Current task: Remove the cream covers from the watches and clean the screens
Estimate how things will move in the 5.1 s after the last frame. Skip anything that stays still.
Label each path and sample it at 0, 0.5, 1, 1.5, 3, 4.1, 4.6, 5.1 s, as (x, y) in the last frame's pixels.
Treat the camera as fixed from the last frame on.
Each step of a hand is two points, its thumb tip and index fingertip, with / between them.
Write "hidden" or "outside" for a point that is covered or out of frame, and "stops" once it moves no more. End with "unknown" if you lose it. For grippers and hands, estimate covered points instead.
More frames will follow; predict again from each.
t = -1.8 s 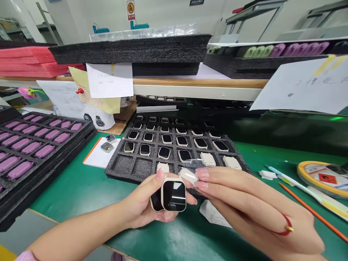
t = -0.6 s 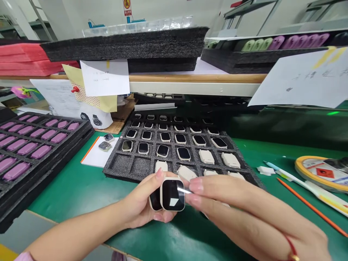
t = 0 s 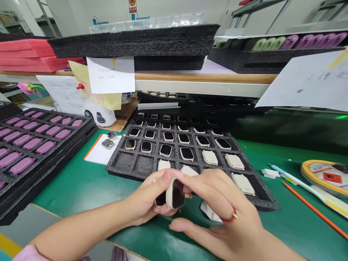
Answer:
cream smartwatch: (175, 193) (174, 188) (142, 166) stops
cream smartwatch: (160, 198) (157, 192) (182, 226) (176, 187) (177, 190) (123, 160) stops
cream smartwatch: (130, 144) (130, 144) (130, 144) (130, 144) (130, 144) (130, 144) (129, 143) (147, 144)
left hand: (173, 169)/(184, 191) (167, 158)/(182, 184) (204, 216)/(194, 239) (172, 162)/(184, 188) (174, 167)/(190, 187) (195, 220)/(193, 227) (195, 230)/(194, 230) (196, 234)/(194, 236)
right hand: (175, 209)/(173, 183) (177, 191)/(172, 168) (142, 170)/(142, 157) (173, 202)/(179, 196) (187, 214)/(173, 210) (122, 168)/(124, 154) (132, 148)/(129, 142) (148, 151)/(142, 142)

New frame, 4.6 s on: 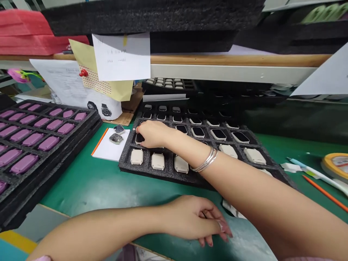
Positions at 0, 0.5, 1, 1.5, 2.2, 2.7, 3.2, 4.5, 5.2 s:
cream smartwatch: (140, 137) (160, 138) (179, 133) (210, 139) (236, 185) (248, 192) (253, 192) (210, 175) (213, 182)
cream smartwatch: hidden (157, 143) (177, 140) (204, 143) (226, 184) (256, 193) (259, 193) (223, 176) (214, 180)
cream smartwatch: (180, 144) (180, 144) (178, 147) (201, 146) (207, 176) (217, 184) (222, 186) (194, 171) (196, 177)
cream smartwatch: (203, 148) (203, 148) (203, 148) (199, 149) (195, 175) (205, 182) (208, 184) (186, 169) (187, 175)
white cleaning cloth: (233, 210) (233, 210) (233, 210) (233, 210) (233, 210) hidden hidden outside (264, 153)
left hand: (226, 231)/(226, 232) (227, 235)/(226, 237) (227, 235)/(226, 239) (222, 235)/(225, 239) (194, 151)/(218, 167) (207, 162)/(216, 170) (248, 225)/(226, 178) (228, 185)/(198, 157) (225, 199)/(202, 169)
right hand: (143, 143)/(139, 137) (162, 146)/(153, 136) (179, 145)/(172, 135) (209, 148)/(193, 140) (203, 183)/(198, 151) (201, 201)/(225, 142) (207, 209)/(225, 139) outside (271, 146)/(271, 149)

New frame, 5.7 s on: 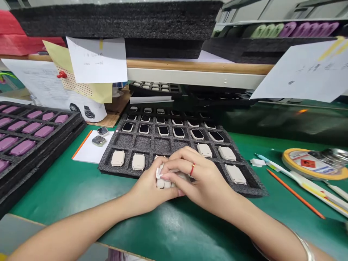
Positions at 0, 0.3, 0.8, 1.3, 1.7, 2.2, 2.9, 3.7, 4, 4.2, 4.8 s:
cream smartwatch: (183, 181) (183, 181) (183, 181) (184, 181) (184, 180) (187, 186) (198, 192) (201, 193) (204, 193) (201, 195) (191, 197)
cream smartwatch: (176, 178) (176, 179) (177, 180) (176, 179) (178, 181) (177, 184) (189, 193) (190, 189) (193, 191) (191, 193) (180, 194)
cream smartwatch: (167, 183) (169, 180) (170, 179) (169, 178) (169, 180) (168, 183) (179, 198) (179, 186) (182, 189) (180, 189) (170, 192)
cream smartwatch: (160, 180) (161, 178) (162, 178) (162, 178) (161, 179) (159, 184) (170, 202) (168, 186) (171, 187) (169, 187) (161, 191)
white cleaning cloth: (160, 172) (163, 166) (191, 157) (208, 169) (208, 191) (230, 235) stops
left hand: (184, 191)/(174, 172) (185, 190)/(175, 170) (190, 196)/(176, 168) (192, 198)/(176, 168) (195, 205)/(175, 170) (195, 208)/(176, 168) (190, 212)/(196, 182) (202, 217)/(192, 184) (184, 188)/(188, 177) (192, 197)/(189, 172) (199, 211)/(188, 179)
right hand: (165, 174)/(162, 179) (166, 171)/(165, 174) (187, 150)/(186, 153) (205, 163)/(204, 168) (194, 181)/(192, 188) (196, 167)/(186, 165) (180, 219)/(158, 159) (166, 205)/(185, 140) (168, 204)/(186, 142) (170, 199)/(183, 144) (166, 201)/(176, 155)

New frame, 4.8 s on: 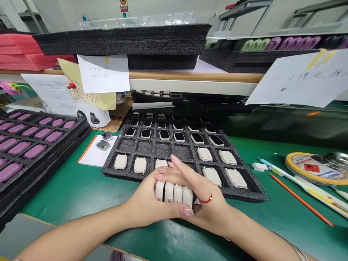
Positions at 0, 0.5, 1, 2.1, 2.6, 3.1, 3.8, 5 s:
cream smartwatch: (188, 196) (190, 199) (189, 192) (176, 186) (175, 192) (176, 193) (174, 188) (183, 151)
cream smartwatch: (178, 194) (179, 197) (179, 192) (162, 192) (158, 198) (160, 198) (158, 193) (168, 183)
cream smartwatch: (169, 192) (169, 198) (170, 193) (156, 194) (153, 199) (154, 199) (151, 192) (157, 188)
cream smartwatch: (160, 191) (159, 199) (162, 198) (152, 194) (150, 200) (149, 199) (149, 193) (152, 191)
clear screen film: hidden hidden hidden (199, 163) (176, 151) (178, 193) hidden hidden
left hand: (195, 210)/(186, 181) (191, 216)/(187, 183) (188, 216)/(188, 175) (166, 172)/(180, 173) (159, 173)/(182, 176) (162, 177)/(181, 177) (162, 168)/(177, 174) (166, 163)/(174, 178)
right hand: (165, 201)/(172, 157) (207, 168)/(189, 140) (159, 211)/(168, 147) (204, 160)/(206, 167) (183, 202)/(187, 164) (205, 214)/(184, 208) (173, 198)/(175, 172) (172, 183)/(174, 187)

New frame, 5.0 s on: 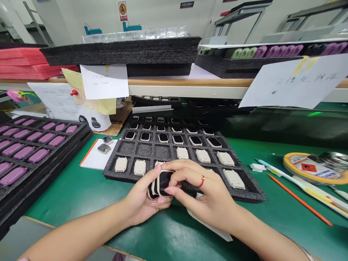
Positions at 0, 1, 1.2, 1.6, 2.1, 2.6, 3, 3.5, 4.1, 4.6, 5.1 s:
cream smartwatch: (166, 183) (167, 189) (167, 189) (168, 187) (167, 143) (158, 149) (159, 149) (163, 151) stops
cream smartwatch: (156, 188) (154, 192) (154, 193) (154, 189) (162, 185) (168, 192) (173, 201) (173, 198) (164, 179) (165, 180) (166, 183)
cream smartwatch: (151, 191) (149, 193) (149, 194) (149, 192) (154, 189) (158, 196) (162, 202) (160, 200) (152, 187) stops
clear screen film: hidden hidden hidden hidden hidden hidden hidden hidden hidden (185, 140) (174, 147)
left hand: (163, 164)/(172, 178) (160, 166)/(177, 182) (162, 167)/(175, 184) (161, 166)/(173, 184) (173, 175)/(171, 178) (173, 171)/(181, 186) (181, 179)/(185, 197) (174, 175)/(184, 193) (158, 161)/(170, 176) (156, 159)/(175, 169) (158, 162)/(179, 173)
right hand: (169, 183)/(171, 186) (191, 194)/(176, 194) unknown

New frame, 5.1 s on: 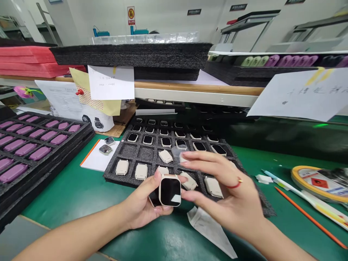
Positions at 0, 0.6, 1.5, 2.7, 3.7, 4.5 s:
cream smartwatch: (170, 191) (179, 196) (181, 195) (175, 197) (174, 197) (143, 150)
cream smartwatch: (155, 197) (162, 201) (165, 203) (159, 204) (158, 200) (165, 198)
clear screen film: (180, 154) (168, 170) (176, 178) (200, 153) hidden hidden
left hand: (163, 168)/(184, 181) (169, 176)/(180, 179) (169, 179)/(184, 177) (163, 172)/(188, 181) (166, 173)/(178, 192) (189, 200)/(180, 199)
right hand: (182, 184)/(186, 168) (189, 175)/(186, 185) (188, 180)/(183, 190) (208, 169)/(206, 167) (170, 203)/(166, 179) (144, 155)/(142, 144)

